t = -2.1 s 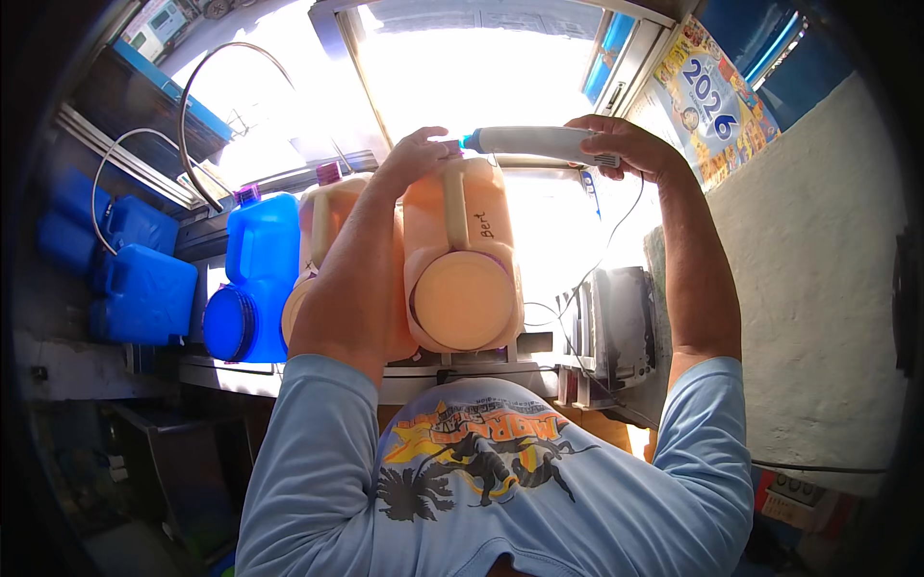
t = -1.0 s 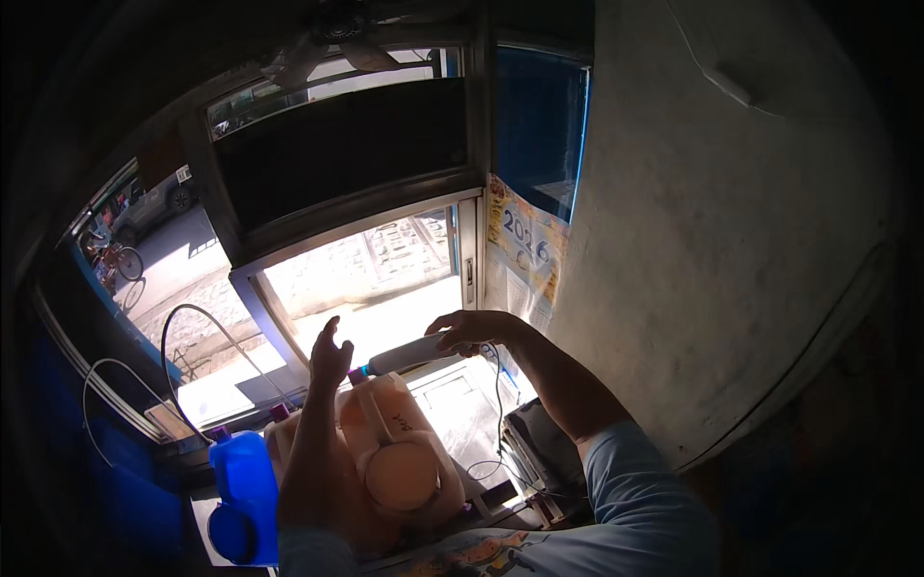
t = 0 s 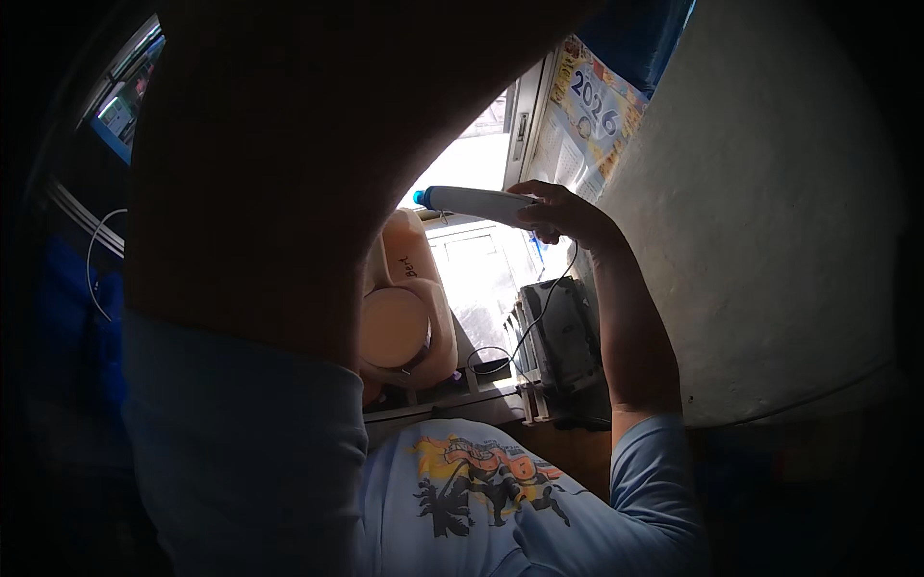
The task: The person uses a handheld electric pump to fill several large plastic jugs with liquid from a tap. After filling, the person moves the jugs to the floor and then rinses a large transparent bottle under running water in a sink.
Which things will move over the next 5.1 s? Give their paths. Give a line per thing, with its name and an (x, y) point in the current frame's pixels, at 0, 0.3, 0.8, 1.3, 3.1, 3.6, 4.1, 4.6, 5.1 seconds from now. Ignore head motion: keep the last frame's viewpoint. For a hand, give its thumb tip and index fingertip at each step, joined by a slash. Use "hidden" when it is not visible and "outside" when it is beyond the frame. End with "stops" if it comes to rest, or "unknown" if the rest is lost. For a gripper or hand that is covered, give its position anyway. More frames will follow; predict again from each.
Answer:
grey electric heat gun with blue nozzle: (482, 203) (453, 199) (431, 190) (433, 187) (432, 189) (423, 178) (359, 186) (333, 201) (325, 208)
right hand: (515, 214)/(506, 196) (481, 202)/(476, 182) (455, 193)/(453, 172) (455, 189)/(455, 167) (451, 187)/(451, 166) (446, 174)/(445, 155) (384, 180)/(380, 163) (354, 195)/(351, 180) (345, 201)/(342, 185)

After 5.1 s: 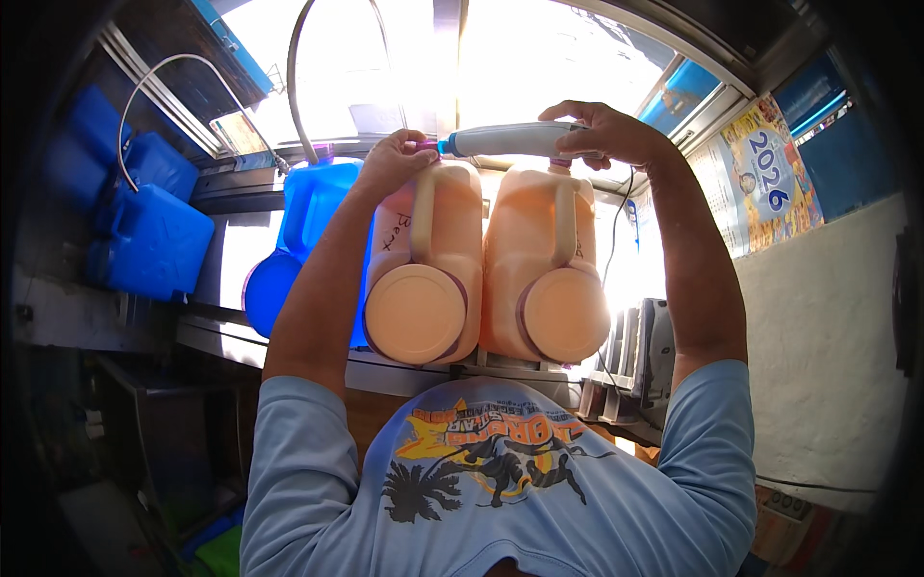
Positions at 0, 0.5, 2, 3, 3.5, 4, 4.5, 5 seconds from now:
grey electric heat gun with blue nozzle: (520, 138) (516, 133) (516, 137) (436, 111) (404, 117) (389, 122) stops
left hand: (427, 154)/(425, 142) (412, 156)/(423, 137) (413, 157)/(420, 134) (327, 148)/(313, 133) (328, 156)/(316, 143) (328, 158)/(311, 142) (334, 174)/(306, 135) (336, 171)/(307, 139)
right hand: (559, 147)/(545, 123) (556, 139)/(542, 114) (558, 143)/(542, 116) (474, 113)/(460, 93) (433, 119)/(420, 102) (419, 121)/(406, 103) (418, 119)/(405, 102) (424, 127)/(412, 109)

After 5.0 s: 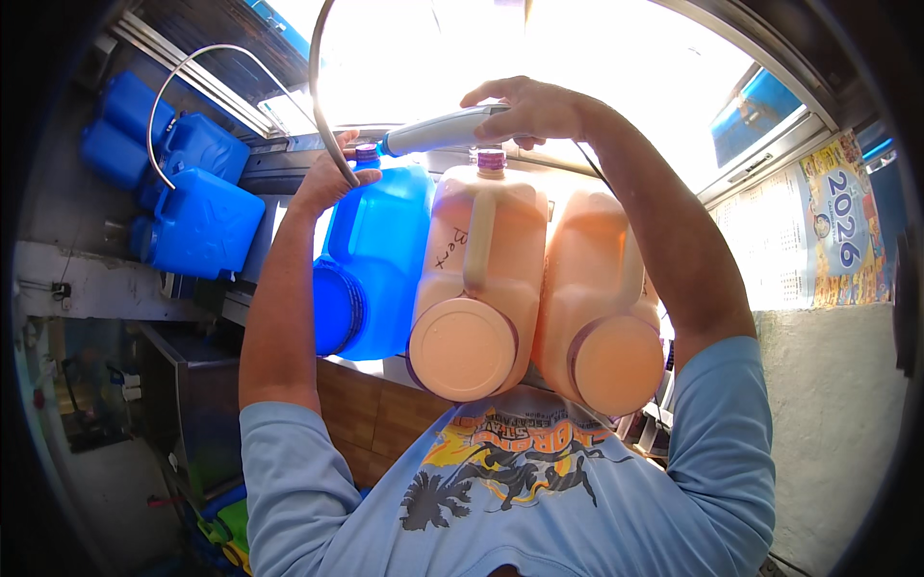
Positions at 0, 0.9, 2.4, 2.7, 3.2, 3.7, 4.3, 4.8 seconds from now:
grey electric heat gun with blue nozzle: (448, 130) (451, 136) (445, 140) (448, 139) (427, 146) (606, 173) (768, 275) (735, 410)
left hand: (385, 173)/(356, 133) (383, 174)/(356, 132) (384, 176)/(353, 131) (385, 173)/(357, 132) (390, 172)/(363, 130) (372, 145)/(363, 123) (407, 359)/(406, 282) (617, 398)/(653, 301)
right hand: (483, 136)/(471, 110) (486, 142)/(472, 117) (480, 144)/(469, 117) (483, 146)/(471, 117) (472, 158)/(464, 124) (649, 194)/(635, 154) (773, 310)/(786, 265) (736, 451)/(752, 414)

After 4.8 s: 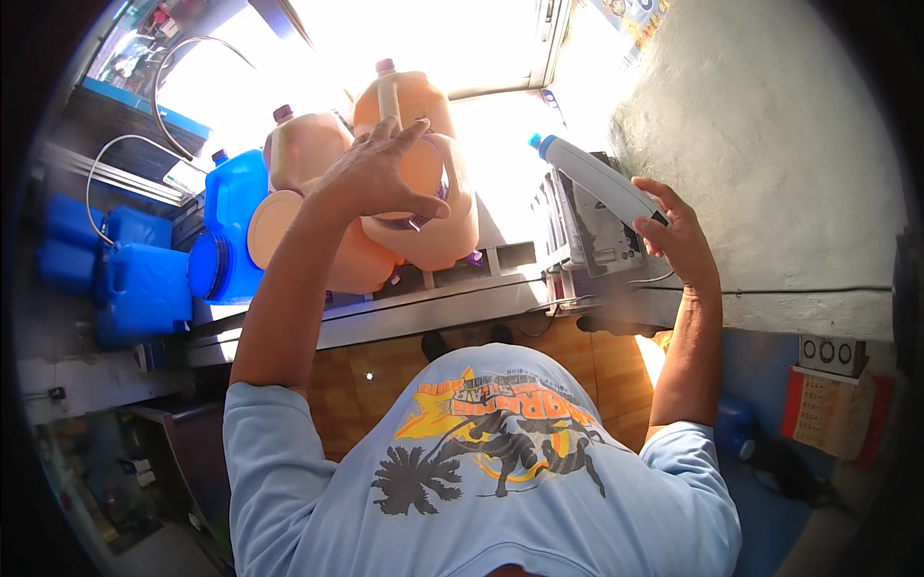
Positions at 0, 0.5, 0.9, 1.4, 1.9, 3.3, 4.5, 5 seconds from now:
grey electric heat gun with blue nozzle: (601, 180) (569, 194) (544, 189) (536, 186) (538, 203) (533, 216) (472, 131) (382, 127)
left hand: (428, 215)/(417, 123) (421, 211)/(413, 133) (418, 209)/(411, 132) (421, 209)/(413, 134) (417, 231)/(354, 164) (417, 222)/(375, 181) (439, 220)/(350, 174) (434, 221)/(345, 177)
right hand: (636, 222)/(634, 181) (605, 230)/(599, 188) (588, 223)/(580, 188) (583, 229)/(572, 183) (581, 241)/(575, 203) (592, 258)/(569, 198) (509, 149)/(505, 103) (412, 124)/(411, 91)

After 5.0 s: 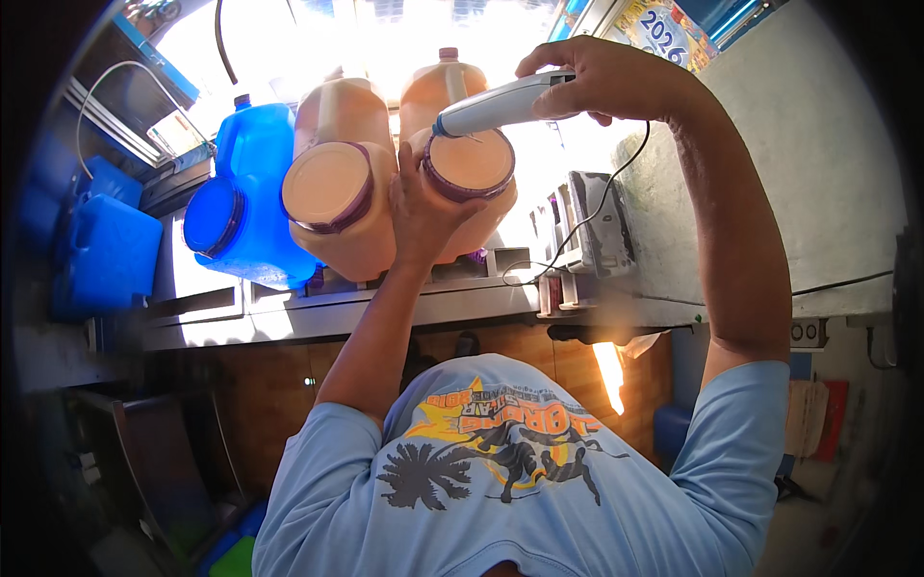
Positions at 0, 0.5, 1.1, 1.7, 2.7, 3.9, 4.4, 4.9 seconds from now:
grey electric heat gun with blue nozzle: (502, 104) (599, 162) (581, 236) (565, 238) (563, 240) (564, 240) (539, 260) (557, 248)
left hand: (478, 207)/(402, 147) (472, 208)/(402, 143) (484, 156)/(474, 110) (479, 150)/(474, 109) (480, 149)/(470, 107) (477, 144)/(459, 105) (484, 144)/(464, 103) (487, 146)/(481, 105)
right hand: (547, 110)/(529, 83) (644, 180)/(623, 136) (618, 278)/(609, 237) (608, 273)/(602, 237) (599, 275)/(595, 243) (587, 289)/(586, 253) (580, 302)/(578, 266) (576, 306)/(580, 270)

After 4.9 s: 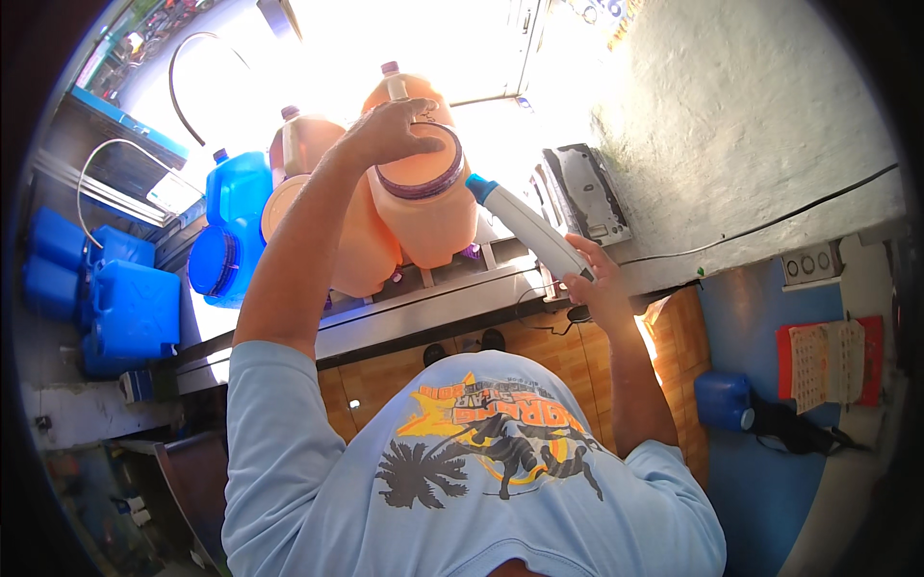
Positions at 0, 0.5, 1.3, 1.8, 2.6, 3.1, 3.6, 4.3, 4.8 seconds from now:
grey electric heat gun with blue nozzle: (530, 226) (522, 228) (490, 162) (468, 155) (463, 161) (436, 188) (408, 210) stops
left hand: (436, 144)/(426, 108) (434, 146)/(430, 109) (310, 216)/(299, 151) (291, 212)/(281, 164) (328, 242)/(315, 169) (320, 241)/(316, 172) (322, 236)/(315, 173) (325, 235)/(319, 177) (324, 234)/(305, 169)
right hand: (559, 282)/(559, 245) (563, 278)/(566, 236) (533, 210)/(537, 162) (512, 199)/(508, 160) (515, 200)/(506, 163) (491, 225)/(470, 179) (453, 239)/(441, 189) (460, 250)/(451, 200) (451, 248)/(447, 202)

